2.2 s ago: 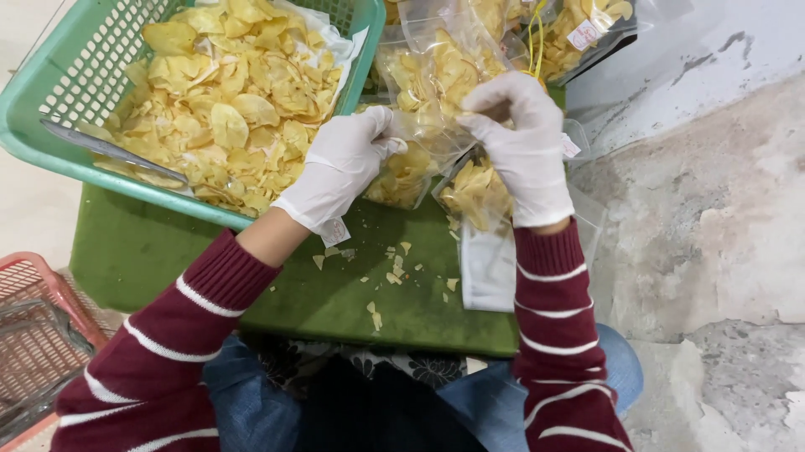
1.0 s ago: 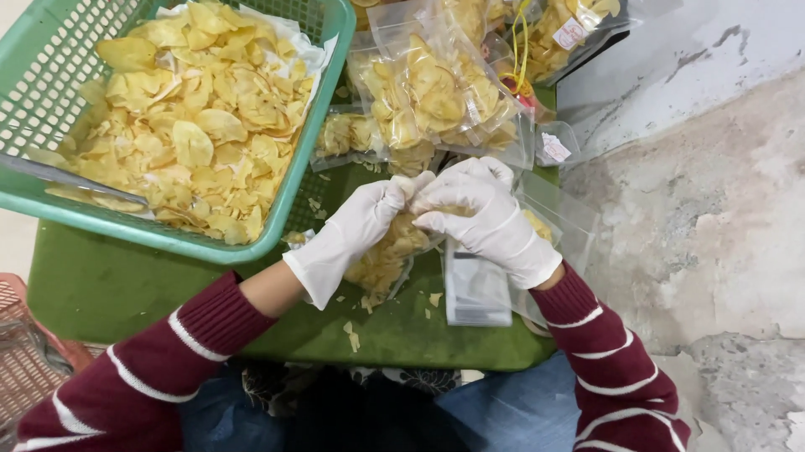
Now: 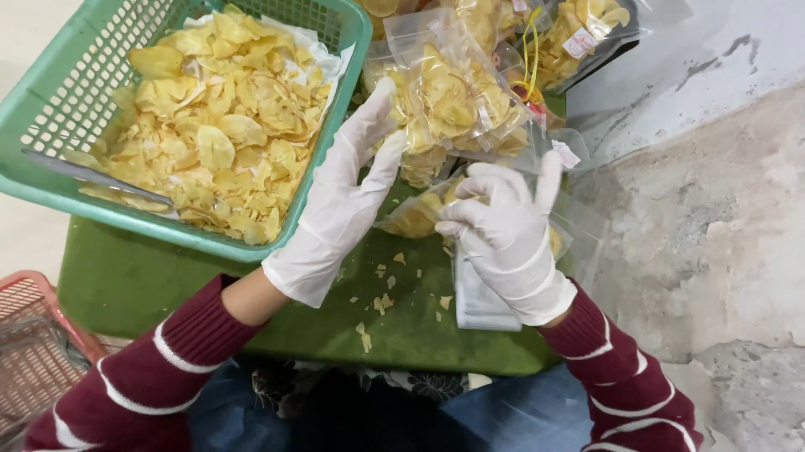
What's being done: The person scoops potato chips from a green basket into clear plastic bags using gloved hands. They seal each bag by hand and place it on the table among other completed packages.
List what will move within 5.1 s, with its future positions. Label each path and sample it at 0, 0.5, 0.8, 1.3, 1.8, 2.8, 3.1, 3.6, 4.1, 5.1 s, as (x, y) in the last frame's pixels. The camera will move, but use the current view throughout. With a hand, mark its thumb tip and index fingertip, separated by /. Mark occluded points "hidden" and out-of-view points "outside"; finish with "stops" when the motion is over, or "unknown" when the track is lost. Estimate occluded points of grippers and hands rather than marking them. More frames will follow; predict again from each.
small clear bag of potato chips: (430, 211) (430, 207) (431, 217) (407, 230) (408, 230) (409, 227) (419, 217) (426, 227) (413, 227) (422, 236)
left hand: (399, 148)/(386, 91) (419, 159)/(416, 107) (455, 237)/(445, 155) (427, 191)/(429, 173) (424, 189)/(425, 171) (422, 169)/(412, 159) (420, 179)/(412, 175) (417, 173)/(409, 166) (418, 181)/(412, 171) (440, 195)/(423, 162)
right hand: (452, 213)/(454, 213) (447, 226)/(458, 209) (457, 223)/(453, 216) (437, 214)/(436, 184) (431, 208)/(440, 176) (409, 226)/(418, 219) (431, 215)/(434, 209) (423, 217)/(435, 221) (410, 237)/(416, 219) (429, 246)/(444, 241)

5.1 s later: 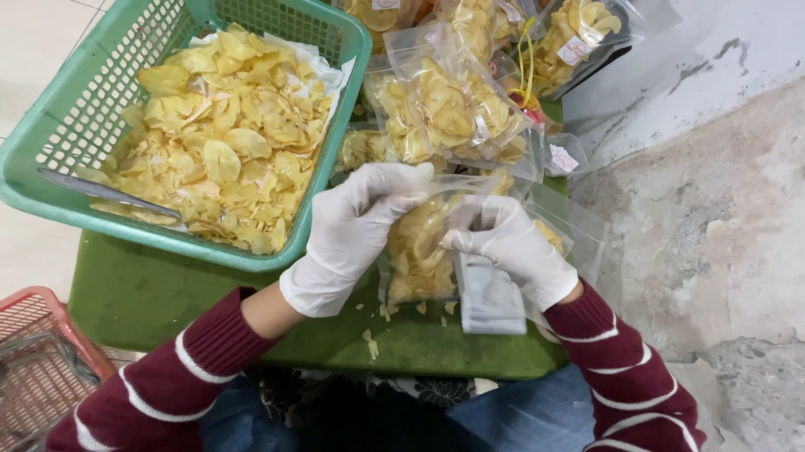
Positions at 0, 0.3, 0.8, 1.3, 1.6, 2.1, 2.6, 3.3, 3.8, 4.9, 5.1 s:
small clear bag of potato chips: (424, 241) (434, 212) (431, 207) (434, 213) (416, 239) (418, 242) (418, 245) (415, 230) (421, 237) stops
left hand: (440, 200)/(423, 168) (463, 237)/(442, 158) (465, 235)/(446, 176) (461, 233)/(439, 182) (437, 193)/(426, 187) (431, 196)/(423, 190) (442, 206)/(434, 198) (416, 188)/(413, 188) (417, 191)/(415, 193) (425, 209)/(427, 209) (426, 212)/(428, 211)
right hand: (431, 251)/(446, 246) (449, 229)/(458, 220) (454, 244)/(462, 224) (454, 198)/(462, 183) (435, 213)/(444, 198) (437, 212)/(449, 204) (440, 217)/(445, 208) (441, 209)/(450, 189) (451, 204)/(460, 195) (441, 219)/(452, 206) (442, 220)/(455, 212)

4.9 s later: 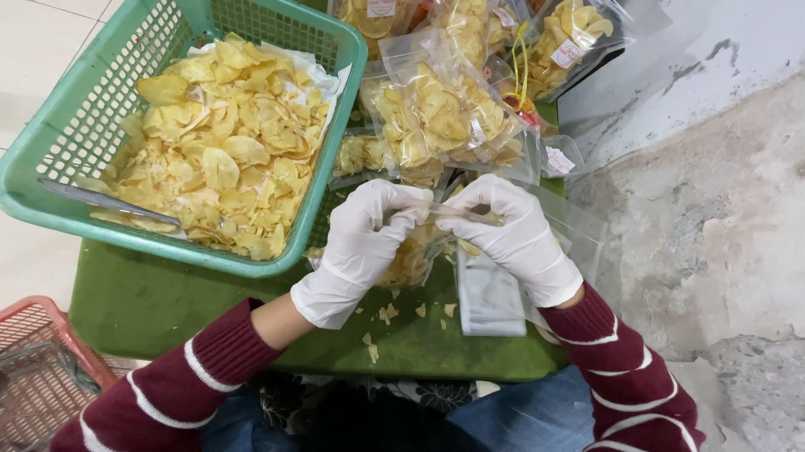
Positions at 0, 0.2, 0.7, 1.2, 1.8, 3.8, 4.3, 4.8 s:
small clear bag of potato chips: (415, 246) (416, 246) (416, 238) (461, 137) (457, 52) stops
left hand: (422, 213)/(424, 213) (424, 216)/(425, 214) (427, 214)/(412, 221) (412, 184)/(359, 99) (422, 181)/(399, 121) (437, 182)/(440, 143) (457, 232)/(468, 218) (464, 320)/(475, 299)
right hand: (438, 223)/(448, 210) (439, 224)/(452, 216) (430, 241)/(440, 226) (530, 132)/(531, 145) (527, 96)/(537, 88) (463, 326)/(456, 300) (509, 301)/(480, 289) (497, 317)/(492, 306)

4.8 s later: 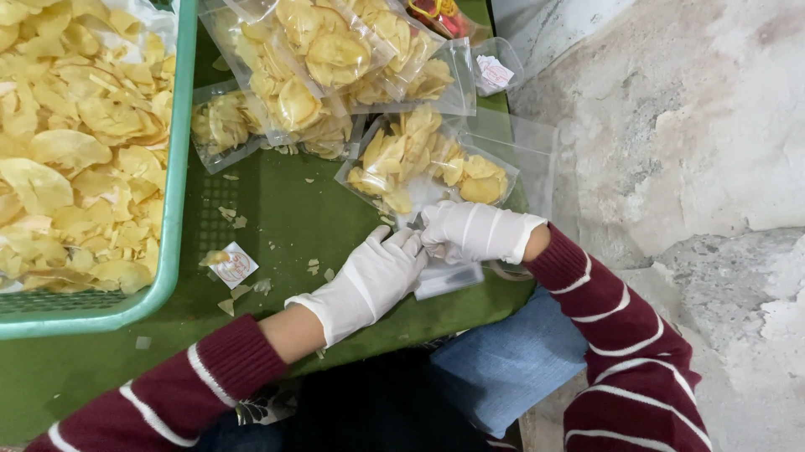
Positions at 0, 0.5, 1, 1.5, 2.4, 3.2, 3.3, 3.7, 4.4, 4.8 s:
large empty clear plastic bag: (509, 182) (509, 182) (509, 182) (507, 197) (596, 121) (327, 268) (325, 266) (326, 270) stops
left hand: (414, 280)/(421, 255) (435, 309)/(423, 253) (433, 302)/(422, 254) (439, 292)/(421, 258) (467, 246)/(421, 136) (318, 180)/(288, 95) (317, 180)/(289, 92) (319, 183)/(299, 93) (330, 184)/(302, 94) (367, 202)/(350, 118)
right hand: (449, 266)/(441, 257) (447, 266)/(443, 252) (468, 203)/(472, 181) (515, 138)/(517, 117) (729, 207)/(747, 202) (382, 141)/(377, 140) (380, 145)/(378, 140) (375, 153)/(385, 158) (372, 156)/(387, 160) (374, 172)/(386, 161)

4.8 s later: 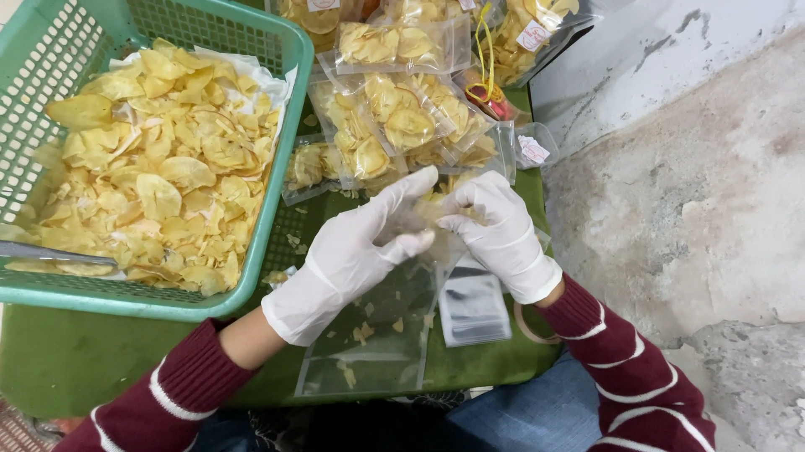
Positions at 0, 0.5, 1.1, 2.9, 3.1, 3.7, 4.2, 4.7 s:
large empty clear plastic bag: (374, 305) (368, 315) (355, 343) (451, 250) (452, 250) (439, 257) (387, 277) (365, 358)
left hand: (428, 243)/(424, 174) (407, 248)/(413, 231) (389, 284)/(407, 248) (381, 286)/(397, 301) (382, 282)/(398, 297) (362, 236)/(356, 252) (376, 229)/(443, 152) (365, 242)/(446, 173)
right hand: (434, 220)/(446, 212) (413, 261)/(428, 256) (393, 292)/(406, 284) (447, 301)/(435, 286) (445, 298)/(441, 281) (436, 301)/(447, 318) (434, 230)/(426, 247) (408, 265)/(392, 259)

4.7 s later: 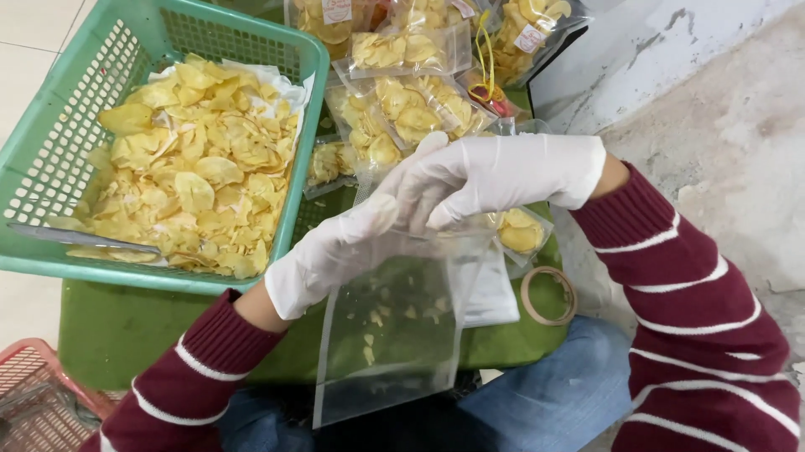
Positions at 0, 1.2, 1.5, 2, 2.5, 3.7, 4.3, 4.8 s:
large empty clear plastic bag: (392, 314) (407, 360) (419, 331) (445, 157) (345, 211) (402, 178) (414, 220) (384, 181)
left hand: (391, 212)/(457, 157) (399, 360)/(436, 204) (403, 401)/(457, 238) (367, 234)/(296, 134) (397, 271)/(358, 164) (433, 287)/(464, 249) (349, 239)/(349, 212) (290, 183)/(291, 136)
right hand: (427, 234)/(412, 231) (427, 323)/(399, 342) (457, 294)/(402, 289) (446, 244)/(438, 194) (374, 277)/(350, 269) (445, 293)/(438, 177) (485, 237)/(471, 213) (473, 163)/(468, 175)

